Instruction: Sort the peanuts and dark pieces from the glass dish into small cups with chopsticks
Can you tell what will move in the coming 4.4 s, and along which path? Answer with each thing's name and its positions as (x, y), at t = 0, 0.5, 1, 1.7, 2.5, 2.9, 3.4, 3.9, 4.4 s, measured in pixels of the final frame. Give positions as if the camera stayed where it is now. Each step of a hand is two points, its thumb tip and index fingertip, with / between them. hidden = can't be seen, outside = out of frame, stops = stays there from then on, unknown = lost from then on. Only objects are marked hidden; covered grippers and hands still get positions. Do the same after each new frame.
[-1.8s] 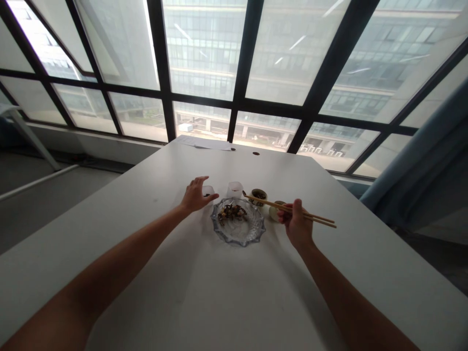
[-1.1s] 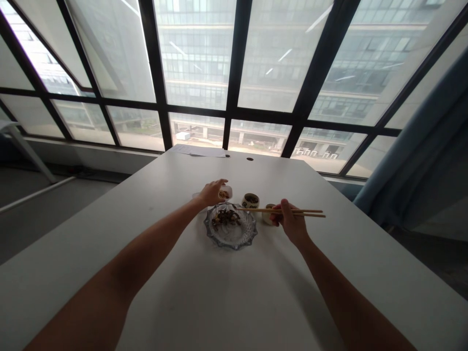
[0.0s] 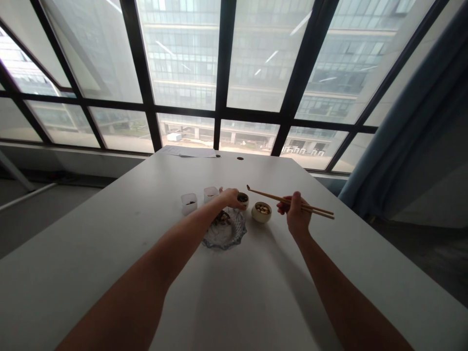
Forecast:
pair of wooden chopsticks: (292, 203) (287, 204) (255, 219) (252, 225) (258, 216) (261, 218) (263, 217) (223, 205) (240, 222)
left hand: (246, 210)/(240, 197) (245, 210)/(239, 197) (213, 191)/(210, 183) (196, 204)/(188, 193) (196, 210)/(189, 193) (195, 211)/(190, 194) stops
right hand: (298, 191)/(285, 200) (288, 191)/(277, 201) (245, 212)/(245, 223) (243, 217)/(242, 226) (261, 204)/(255, 214) (264, 205)/(256, 215) (268, 205)/(258, 215) (208, 198)/(212, 209) (230, 209)/(232, 223)

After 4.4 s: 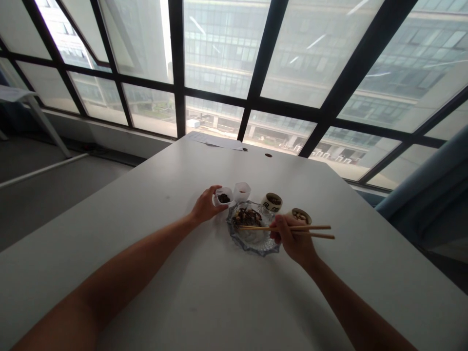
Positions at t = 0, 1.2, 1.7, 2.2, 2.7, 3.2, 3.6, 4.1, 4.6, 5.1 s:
pair of wooden chopsticks: (286, 230) (304, 228) (320, 227) (341, 225) (341, 225) (341, 220) (317, 230) (312, 231) (296, 236) (296, 243)
small dark piece: hidden hidden (269, 200) (292, 196) (292, 195) hidden hidden hidden hidden hidden
left hand: (226, 206)/(222, 188) (245, 196)/(242, 178) (243, 196)/(240, 175) (279, 211)/(268, 198) (280, 213)/(275, 194) (277, 210)/(268, 196) (264, 197)/(262, 183) (220, 192)/(213, 180) (225, 200)/(217, 186) (225, 201)/(217, 186)
right hand: (278, 215)/(272, 229) (315, 215)/(298, 223) (334, 216)/(309, 221) (357, 214)/(329, 218) (358, 214)/(331, 218) (357, 210)/(328, 215) (314, 213)/(301, 228) (314, 219)/(296, 225) (285, 225)/(280, 232) (285, 232)/(280, 241)

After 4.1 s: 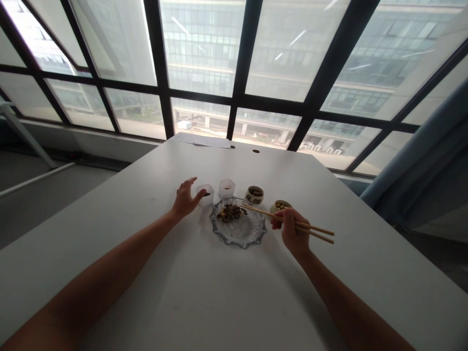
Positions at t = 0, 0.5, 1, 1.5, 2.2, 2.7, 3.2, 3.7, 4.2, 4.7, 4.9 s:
pair of wooden chopsticks: (288, 220) (275, 226) (275, 233) (271, 228) (276, 231) (273, 232) (277, 220) (279, 222) (277, 221) (279, 220) (283, 216)
peanut: hidden hidden hidden hidden hidden hidden (235, 205) (237, 208) (236, 203) (238, 201) (244, 195)
left hand: (204, 190)/(197, 179) (209, 198)/(202, 185) (210, 199)/(202, 185) (210, 200)/(203, 185) (210, 200)/(204, 186) (210, 201)/(205, 186) (210, 203)/(206, 187) (209, 198)/(202, 185) (218, 191)/(211, 174) (230, 192)/(229, 174) (230, 191)/(233, 172)
right hand: (288, 209)/(275, 216) (265, 216)/(262, 224) (264, 223)/(261, 233) (261, 220)/(258, 225) (268, 221)/(262, 229) (265, 221)/(260, 231) (282, 207)/(272, 216) (283, 210)/(272, 217) (284, 211)/(270, 217) (286, 208)/(272, 215) (295, 205)/(280, 212)

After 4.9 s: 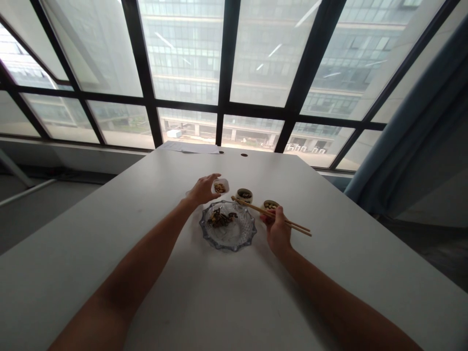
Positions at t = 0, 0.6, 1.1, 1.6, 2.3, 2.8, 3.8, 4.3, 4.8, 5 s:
pair of wooden chopsticks: (272, 215) (258, 192) (264, 219) (273, 217) (272, 218) (293, 207) (297, 207) (267, 225) (280, 210) (290, 209)
left hand: (220, 195)/(221, 176) (221, 199)/(221, 180) (219, 198)/(215, 184) (198, 205)/(189, 188) (197, 205)/(190, 188) (241, 200)/(237, 183) (249, 206)/(243, 191) (218, 192)/(214, 182) (199, 203)/(188, 188) (200, 206)/(188, 190)
right hand: (281, 203)/(269, 211) (260, 178)/(252, 188) (258, 208)/(253, 219) (277, 204)/(268, 214) (278, 205)/(270, 214) (303, 195)/(290, 204) (305, 194)/(286, 203) (254, 219)/(259, 229) (282, 198)/(270, 208) (291, 197)/(278, 204)

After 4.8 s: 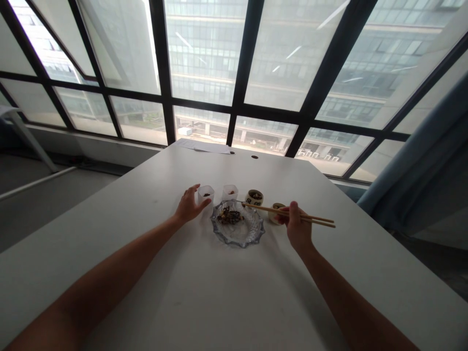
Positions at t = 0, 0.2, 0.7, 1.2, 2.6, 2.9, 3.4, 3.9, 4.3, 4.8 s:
pair of wooden chopsticks: (290, 214) (300, 213) (283, 224) (277, 223) (276, 218) (265, 214) (252, 200) (262, 216) (273, 219) (261, 219)
left hand: (210, 199)/(200, 185) (211, 203)/(200, 186) (208, 203)/(201, 187) (208, 203)/(202, 188) (208, 205)/(205, 189) stops
right hand: (293, 202)/(280, 210) (303, 201)/(288, 207) (275, 210)/(270, 222) (270, 214)/(266, 222) (283, 205)/(272, 214) (262, 203)/(253, 209) (243, 192)/(239, 201) (255, 203)/(250, 216) (266, 207)/(259, 219) (250, 213)/(252, 224)

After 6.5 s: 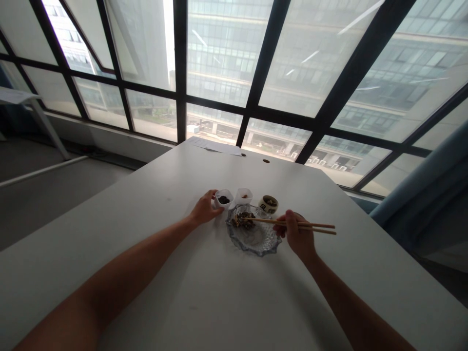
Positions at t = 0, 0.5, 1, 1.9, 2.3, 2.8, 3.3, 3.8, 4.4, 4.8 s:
pair of wooden chopsticks: (289, 224) (316, 224) (339, 224) (334, 225) (294, 229) (296, 235) (296, 237) (297, 234) (302, 241) (258, 214)
small dark piece: hidden (264, 201) (287, 197) hidden hidden hidden hidden hidden hidden hidden
left hand: (221, 208)/(220, 193) (221, 202)/(211, 184) (272, 214)/(265, 199) (273, 212)/(264, 198) (246, 192)/(242, 184) (224, 202)/(215, 186) (222, 204)/(213, 187) (221, 207)/(219, 191) (225, 208)/(221, 191) (226, 209)/(222, 193)
right hand: (287, 210)/(278, 222) (319, 211)/(301, 218) (347, 211)/(324, 216) (338, 208)/(316, 221) (288, 218)/(281, 228) (289, 222)/(281, 231) (287, 226)/(281, 234) (305, 220)/(290, 230) (297, 226)/(284, 230) (245, 207)/(246, 215)

